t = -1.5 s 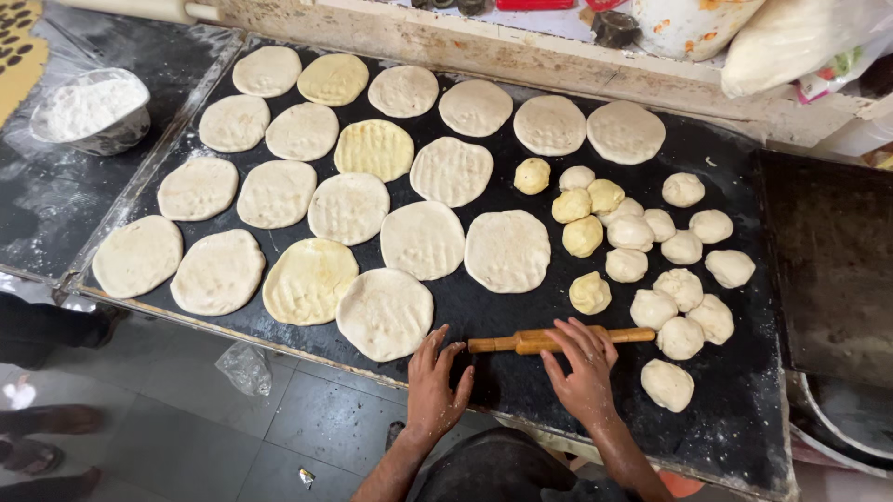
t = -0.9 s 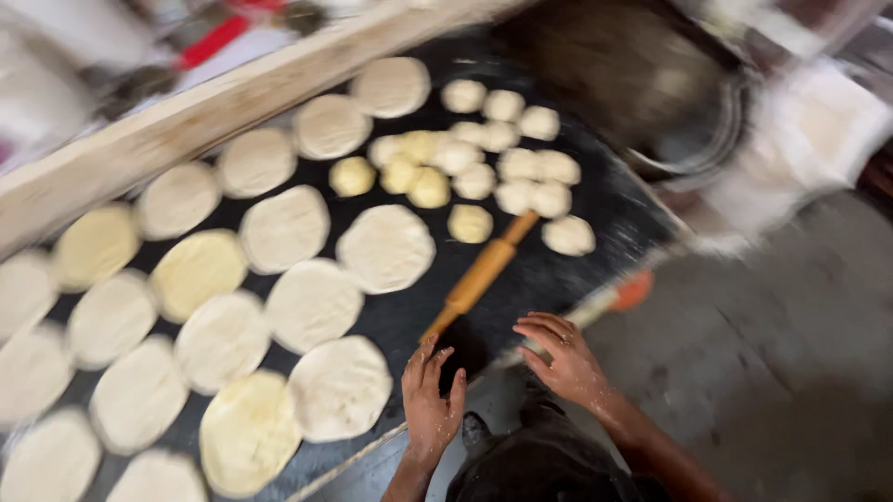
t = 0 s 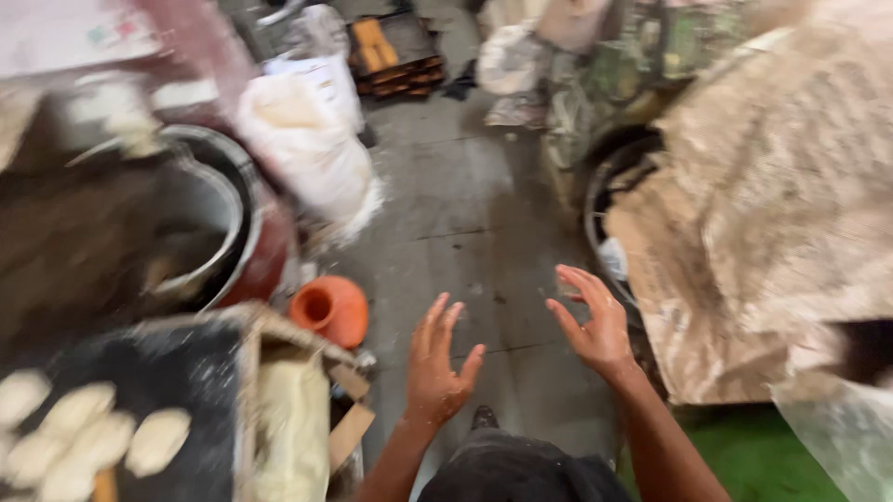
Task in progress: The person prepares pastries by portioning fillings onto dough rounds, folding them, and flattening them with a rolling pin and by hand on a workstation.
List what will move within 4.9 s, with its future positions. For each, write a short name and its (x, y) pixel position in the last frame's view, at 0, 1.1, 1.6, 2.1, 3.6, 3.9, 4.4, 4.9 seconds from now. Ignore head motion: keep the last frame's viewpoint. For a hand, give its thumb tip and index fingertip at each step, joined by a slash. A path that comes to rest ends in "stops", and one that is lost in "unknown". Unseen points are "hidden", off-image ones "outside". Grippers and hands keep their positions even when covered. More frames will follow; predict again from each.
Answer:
left hand: (478, 349)/(457, 305) (888, 212)/(892, 194) outside outside outside outside outside outside
right hand: (553, 301)/(561, 265) outside outside outside outside outside outside outside

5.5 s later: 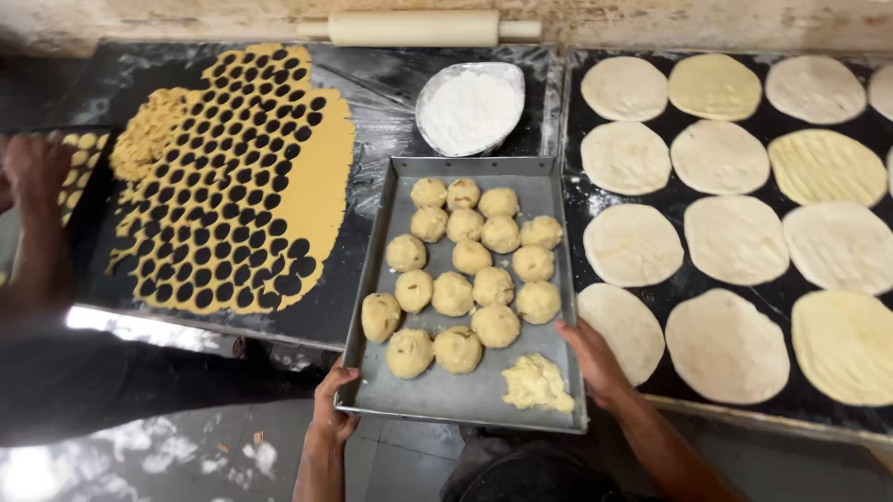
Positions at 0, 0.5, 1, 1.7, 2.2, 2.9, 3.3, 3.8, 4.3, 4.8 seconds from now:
gray metal tray: (467, 286) (470, 286) (449, 287) stops
yellow filling ball: (458, 349) (462, 356) (449, 350) (609, 337) stops
yellow filling ball: (409, 353) (417, 361) (394, 362) (410, 363) (409, 360) (535, 346) (647, 233) (640, 245) (623, 236) (623, 236)
rough pale yellow filling lump: (536, 383) (528, 386) (508, 377) (525, 392) (525, 392) (525, 392) (525, 392) (525, 392) (525, 392) (501, 386)
yellow filling ball: (537, 301) (535, 308) (513, 308) (521, 310) stops
yellow filling ball: (493, 286) (494, 295) (476, 292) (481, 298) stops
left hand: (353, 376)/(367, 348) (350, 357)/(367, 373) (382, 393)/(369, 379) (432, 377)/(406, 339) (427, 369)/(407, 342) (491, 302)/(548, 294) (485, 280)/(507, 253) (450, 328)/(473, 311) (436, 329)/(454, 311) (405, 347)/(421, 334)
right hand: (564, 327)/(550, 318) (534, 378)/(552, 349) (447, 360)/(430, 336) (613, 352)/(602, 304) (577, 286)/(591, 249) (528, 333)/(525, 323) (624, 212)/(628, 213) (596, 210)/(616, 172) (620, 212)/(636, 184) (526, 414)/(474, 401)

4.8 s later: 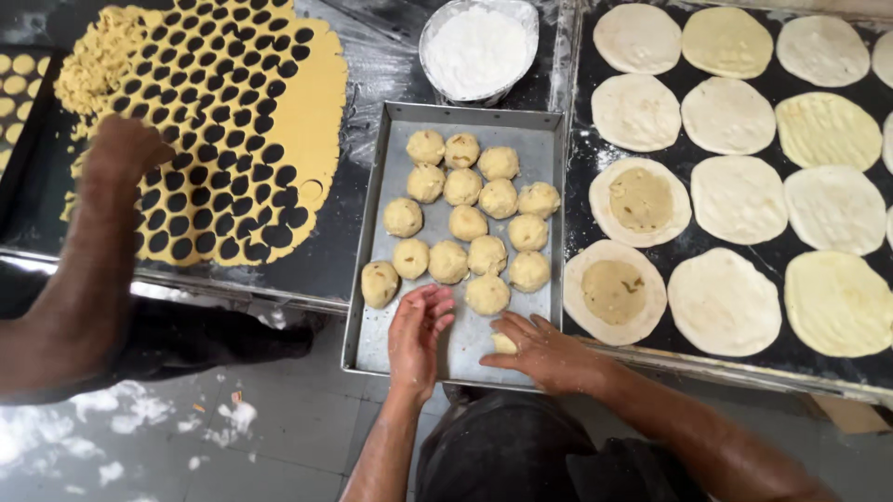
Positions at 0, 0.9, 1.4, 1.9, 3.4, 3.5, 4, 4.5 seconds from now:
rough pale yellow filling lump: (508, 343) (516, 347) (517, 350) (467, 326) (445, 336) (464, 333) (779, 401) outside
left hand: (415, 301)/(432, 288) (422, 307)/(436, 299) (431, 312)/(442, 303) (441, 295)/(481, 296) (432, 306)/(455, 300) (454, 304)/(475, 296) (872, 463)/(887, 383) outside
right hand: (533, 371)/(481, 357) (507, 366)/(502, 355) (534, 366)/(509, 356) (458, 362)/(448, 313) (503, 358)/(504, 355) (511, 335)/(504, 333) (798, 362)/(757, 335) outside/(863, 339)

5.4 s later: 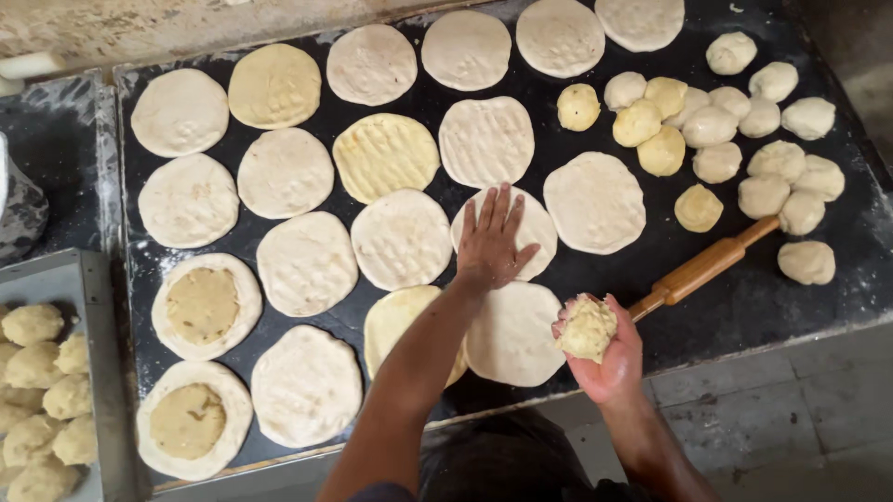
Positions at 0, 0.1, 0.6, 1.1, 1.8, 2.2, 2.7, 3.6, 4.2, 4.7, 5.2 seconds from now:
rough pale yellow filling lump: (587, 328) (602, 323) (576, 264) (517, 235) (517, 242) (506, 246) (512, 242) (504, 237) (500, 237) (503, 231) (507, 232)
left hand: (538, 243)/(519, 192) (539, 243)/(522, 194) (498, 207)/(508, 202) (433, 255)/(455, 243) (457, 243)/(472, 226) (460, 240)/(474, 228) (459, 240)/(476, 231) (453, 258)/(467, 248) (440, 257)/(460, 245) (435, 256)/(465, 243) (442, 256)/(466, 241)
right hand: (612, 297)/(585, 300) (626, 290)/(599, 294) (589, 228)/(572, 235) (521, 218)/(508, 209) (502, 286)/(501, 247) (509, 265)/(510, 229) (489, 271)/(494, 231) (510, 290)/(513, 243) (507, 253)/(514, 213) (480, 269)/(482, 221) (491, 298)/(493, 245)

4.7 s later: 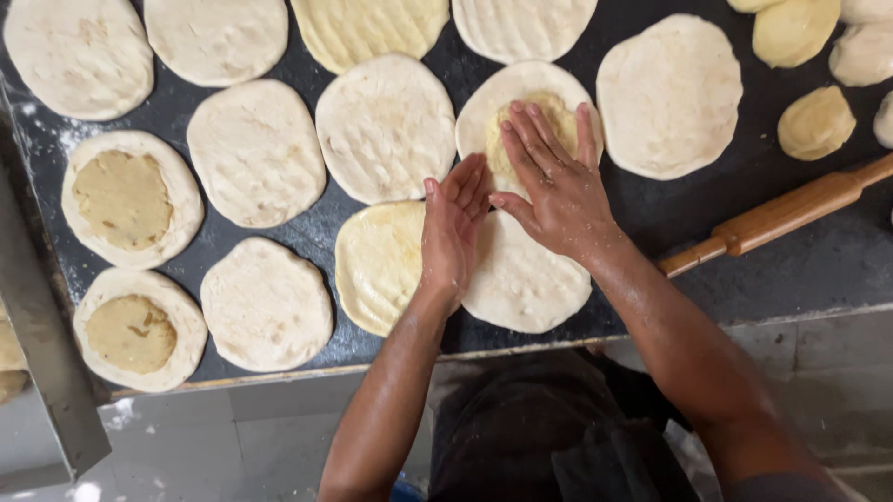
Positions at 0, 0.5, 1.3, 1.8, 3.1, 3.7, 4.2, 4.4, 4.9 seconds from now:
yellow filling ball: outside outside outside outside outside outside (48, 355) (193, 322) (234, 300)
left hand: (424, 179)/(471, 153) (435, 180)/(473, 151) (434, 173)/(465, 138) (393, 238)/(451, 196) outside outside outside outside outside
right hand: (487, 198)/(501, 125) (495, 240)/(510, 166) (499, 185)/(527, 112) (502, 237)/(514, 171) outside outside outside (91, 361)/(104, 327) (152, 297)/(149, 243)

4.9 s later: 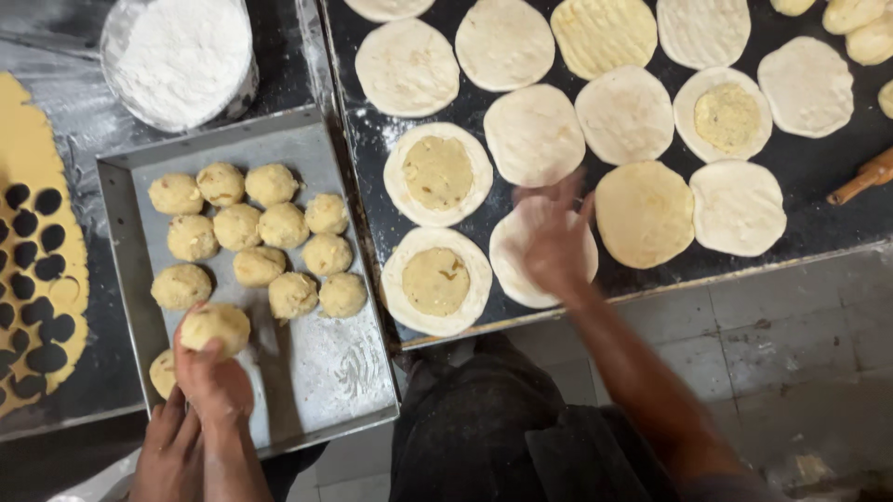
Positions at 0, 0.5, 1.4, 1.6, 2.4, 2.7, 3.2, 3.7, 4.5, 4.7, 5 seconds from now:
yellow filling ball: (544, 254) (548, 260) (578, 248) (572, 256) (570, 257) (564, 252) stops
yellow filling ball: (215, 329) (370, 278) (675, 206) (667, 214) stops
yellow filling ball: (342, 294) (342, 294) (342, 294) (342, 294) (342, 294) (342, 294) (335, 310) (458, 214) (553, 131) (550, 127) (552, 120)
yellow filling ball: (293, 294) (293, 294) (293, 294) (293, 294) (293, 294) (293, 294) (290, 289) (292, 312) (462, 232) (463, 219) (473, 184)
left hand: (215, 341)/(199, 305) (341, 262)/(376, 246) (613, 270)/(587, 208) (610, 276)/(587, 213) (614, 279)/(588, 214) (444, 246)/(420, 203) (314, 318)/(307, 267) (315, 319)/(296, 287) (443, 215)/(458, 201) (439, 190)/(465, 185) (412, 158)/(476, 137)
right hand: (518, 236)/(538, 184) (514, 238)/(532, 185) (665, 185)/(675, 148) (644, 176)/(678, 129) (641, 186)/(662, 151) (489, 235)/(495, 204) (347, 334)/(336, 287) (439, 244)/(470, 176) (514, 110)/(526, 59) (503, 118)/(514, 57) (474, 163)/(466, 123)

